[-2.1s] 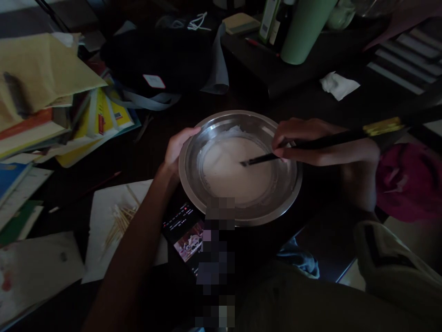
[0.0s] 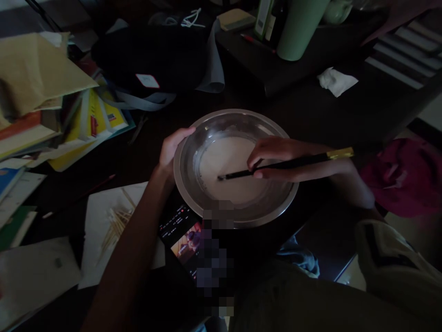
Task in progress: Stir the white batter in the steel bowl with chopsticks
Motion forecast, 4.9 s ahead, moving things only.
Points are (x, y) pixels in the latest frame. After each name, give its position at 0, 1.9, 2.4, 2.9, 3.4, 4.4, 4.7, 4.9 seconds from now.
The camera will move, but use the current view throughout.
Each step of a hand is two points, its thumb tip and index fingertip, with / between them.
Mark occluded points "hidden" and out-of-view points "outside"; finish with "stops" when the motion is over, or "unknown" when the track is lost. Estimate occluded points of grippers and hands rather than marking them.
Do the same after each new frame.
black chopsticks with gold bands: (296, 163) (304, 147) (310, 146) (300, 152) (303, 149) (320, 136) (295, 158) (326, 134)
right hand: (259, 175)/(254, 172) (261, 156)/(257, 156) (262, 158)/(259, 160) (259, 162)/(256, 162) (261, 158)/(256, 158) (271, 153)/(266, 155) (261, 170)/(253, 167) (272, 155)/(269, 157)

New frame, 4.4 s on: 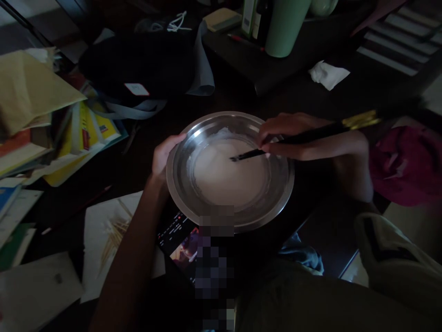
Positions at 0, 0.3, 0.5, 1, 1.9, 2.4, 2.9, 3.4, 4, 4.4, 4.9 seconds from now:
black chopsticks with gold bands: (311, 135) (287, 158) (317, 132) (319, 136) (316, 138) (297, 152) (285, 156) (291, 149) (313, 127) (301, 135) (312, 129)
right hand: (263, 155)/(260, 157) (254, 173)/(247, 169) (264, 157)/(263, 158) (265, 167)/(264, 169) (263, 166)/(260, 169) (258, 173)/(253, 171) (253, 171)/(247, 169) (254, 164)/(251, 163) (263, 153)/(263, 156) (258, 154)/(253, 152) (261, 154)/(259, 155)

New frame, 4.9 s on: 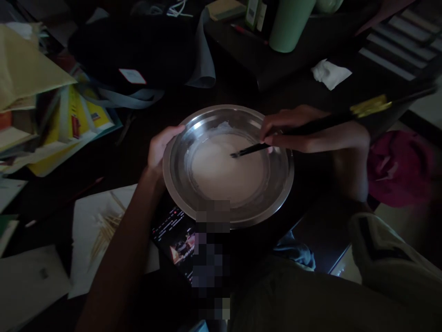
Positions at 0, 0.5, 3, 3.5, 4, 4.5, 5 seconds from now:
black chopsticks with gold bands: (315, 125) (319, 127) (292, 155) (292, 154) (297, 153) (298, 156) (301, 148)
right hand: (262, 150)/(259, 151) (263, 151)/(259, 153) (255, 173)/(245, 168) (256, 175)/(245, 170) (260, 172)/(250, 166) (262, 171)/(250, 168) (264, 163)/(253, 160)

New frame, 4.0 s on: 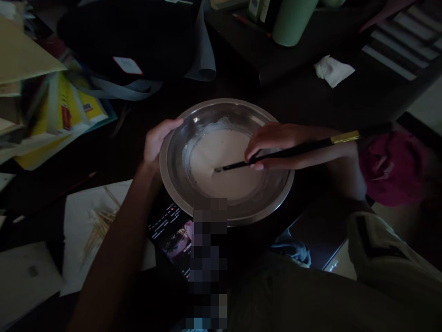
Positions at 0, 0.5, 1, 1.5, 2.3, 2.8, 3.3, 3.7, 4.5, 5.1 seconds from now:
black chopsticks with gold bands: (298, 149) (300, 153) (303, 145) (306, 132) (301, 150) (298, 152) (296, 147) (298, 151) (330, 134) (292, 155)
right hand: (260, 168)/(250, 163) (262, 168)/(250, 165) (264, 159)/(253, 157) (262, 149)/(254, 149) (261, 171)/(253, 169) (263, 169)/(252, 166) (260, 164)/(249, 161) (262, 170)/(250, 167) (276, 162)/(263, 161) (260, 168)/(247, 165)

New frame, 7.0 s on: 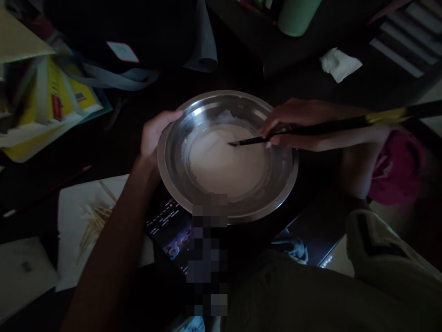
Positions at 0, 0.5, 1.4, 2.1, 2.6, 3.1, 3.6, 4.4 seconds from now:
black chopsticks with gold bands: (325, 128) (343, 132) (335, 130) (299, 144) (316, 138) (319, 138) (336, 138) (304, 138)
right hand: (270, 148)/(260, 146) (277, 155)/(265, 154) (277, 152)/(263, 149) (265, 152)/(252, 148) (270, 158)/(255, 151) (271, 152)/(254, 145) (278, 155)/(263, 151) (261, 150)/(247, 142)

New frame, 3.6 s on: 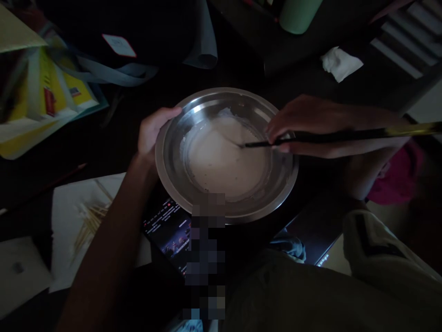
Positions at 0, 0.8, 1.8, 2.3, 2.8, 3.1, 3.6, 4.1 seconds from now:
black chopsticks with gold bands: (338, 137) (306, 137) (288, 133) (293, 137) (308, 129) (326, 133) (319, 136) (311, 141)
right hand: (279, 154)/(264, 150) (262, 149)/(248, 141) (255, 159)/(243, 157) (260, 158)/(246, 156) (269, 152)/(253, 149) (280, 160)/(265, 162) (270, 162)/(261, 161) (269, 168)/(258, 165)

